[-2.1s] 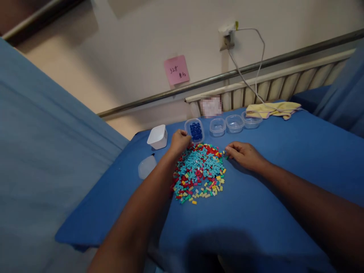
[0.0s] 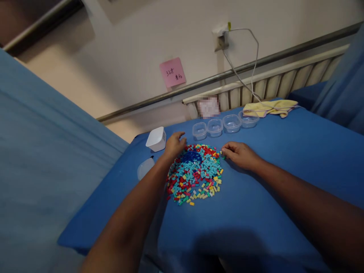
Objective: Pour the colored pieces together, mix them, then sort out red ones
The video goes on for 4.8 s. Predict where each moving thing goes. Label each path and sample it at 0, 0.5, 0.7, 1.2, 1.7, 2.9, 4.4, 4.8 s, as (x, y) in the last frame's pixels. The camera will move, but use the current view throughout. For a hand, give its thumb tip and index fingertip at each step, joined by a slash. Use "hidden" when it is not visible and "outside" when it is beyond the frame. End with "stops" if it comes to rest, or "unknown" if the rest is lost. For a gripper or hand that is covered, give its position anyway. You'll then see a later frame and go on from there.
pile of multicolored pieces: (195, 174) (195, 174) (195, 174) (195, 174) (195, 174) (196, 174) (191, 180) (194, 178)
left hand: (186, 139)/(187, 134) (202, 140)/(205, 140) (201, 140)/(203, 141) (178, 147)/(179, 155) (176, 162)/(179, 163) (175, 158)/(178, 148) (175, 184)/(183, 166) (185, 214)/(177, 176)
right hand: (222, 150)/(222, 154) (222, 150)/(222, 154) (222, 150)/(221, 154) (224, 148)/(223, 152) (216, 155)/(219, 151) (206, 155)/(198, 146) (204, 175)/(191, 164) (220, 200)/(219, 175)

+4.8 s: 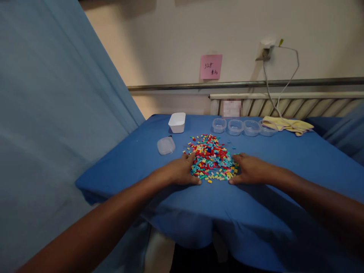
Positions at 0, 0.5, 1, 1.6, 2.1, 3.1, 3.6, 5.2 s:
pile of multicolored pieces: (212, 159) (210, 154) (210, 155) (210, 152) (208, 153) (211, 148) (212, 153) (211, 148)
left hand: (200, 184)/(195, 154) (206, 160)/(206, 149) (205, 142)/(205, 135) (196, 159)/(202, 150) (206, 183)/(197, 154) (208, 148)/(211, 138) (209, 135)/(210, 135) unknown
right hand: (231, 182)/(232, 164) (216, 158)/(215, 149) (210, 145)/(205, 139) (209, 182)/(200, 165) (215, 149)/(209, 139) (214, 147)/(213, 146) (209, 142)/(208, 139) (213, 122)/(207, 131)

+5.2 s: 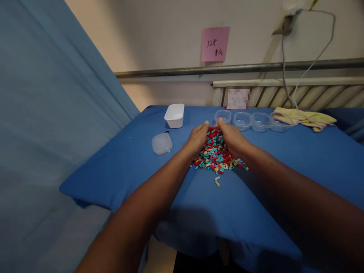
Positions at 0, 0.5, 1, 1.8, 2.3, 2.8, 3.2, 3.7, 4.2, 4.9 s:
pile of multicolored pieces: (215, 150) (214, 158) (215, 160) (214, 158) (216, 160) (214, 159) (213, 159) (212, 156) (212, 159) (207, 161)
right hand: (218, 117)/(209, 128) (215, 159)/(208, 145) (240, 177)/(233, 152) (216, 156)/(212, 143) (219, 140)/(213, 136) (239, 166)/(226, 150) (224, 181)/(223, 161) (219, 162)/(216, 152) (211, 143)/(206, 135) (206, 145)/(202, 138)

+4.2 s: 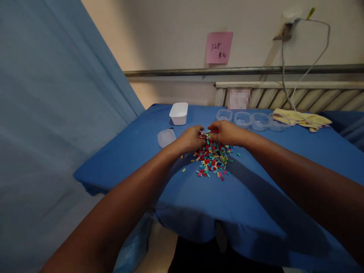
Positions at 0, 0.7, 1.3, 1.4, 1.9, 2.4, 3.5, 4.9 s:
pile of multicolored pieces: (212, 153) (208, 154) (208, 152) (209, 151) (211, 149) (214, 145) (213, 150) (210, 150)
left hand: (203, 142)/(205, 130) (192, 158)/(196, 157) (197, 126)/(197, 126) (201, 123)/(200, 125) (225, 129)/(222, 135) (225, 183)/(232, 163) (239, 145)/(232, 142) (201, 163)/(200, 150)
right hand: (212, 138)/(208, 131) (207, 139)/(204, 134) (228, 157)/(219, 148) (239, 148)/(231, 141) (245, 139)/(236, 138) (241, 145)/(232, 140) (245, 144)/(237, 140) (223, 162)/(220, 152)

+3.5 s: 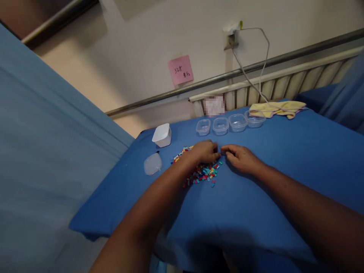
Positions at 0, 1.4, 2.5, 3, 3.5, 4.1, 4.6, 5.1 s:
left hand: (221, 156)/(217, 153) (187, 185)/(185, 171) (179, 173)/(184, 169) (192, 170)/(189, 154) (202, 172)/(194, 152) (191, 149)/(194, 148) (188, 154)/(187, 148) (203, 153)/(200, 146)
right hand: (227, 153)/(219, 151) (210, 177)/(206, 167) (216, 162)/(209, 162) (208, 162)/(203, 157) (205, 168)/(200, 164) (219, 150)/(213, 145) (208, 164)/(198, 155) (215, 154)/(209, 147)

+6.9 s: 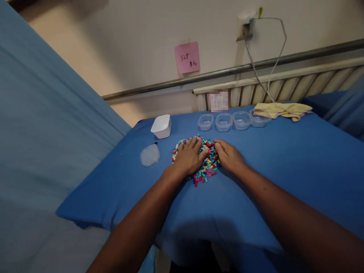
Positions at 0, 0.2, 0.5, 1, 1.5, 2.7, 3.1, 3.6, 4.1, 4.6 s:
translucent plastic lid: (150, 155) (150, 155) (150, 155) (150, 155) (142, 158) (142, 155) stops
left hand: (208, 150)/(202, 140) (210, 156)/(205, 144) (189, 143)/(190, 138) (170, 150)/(169, 145) (154, 156)/(149, 151) (167, 152)/(168, 150) (195, 174)/(192, 149) (191, 161)/(192, 150) (180, 155)/(184, 150) (180, 149)/(181, 143)
right hand: (216, 145)/(210, 142) (212, 150)/(206, 146) (219, 147)/(213, 144) (217, 151)/(216, 147) (217, 152)/(217, 148) (216, 148)/(213, 147) (207, 158)/(204, 147) (203, 163)/(198, 157) (200, 185)/(198, 184) (197, 168)/(196, 149)

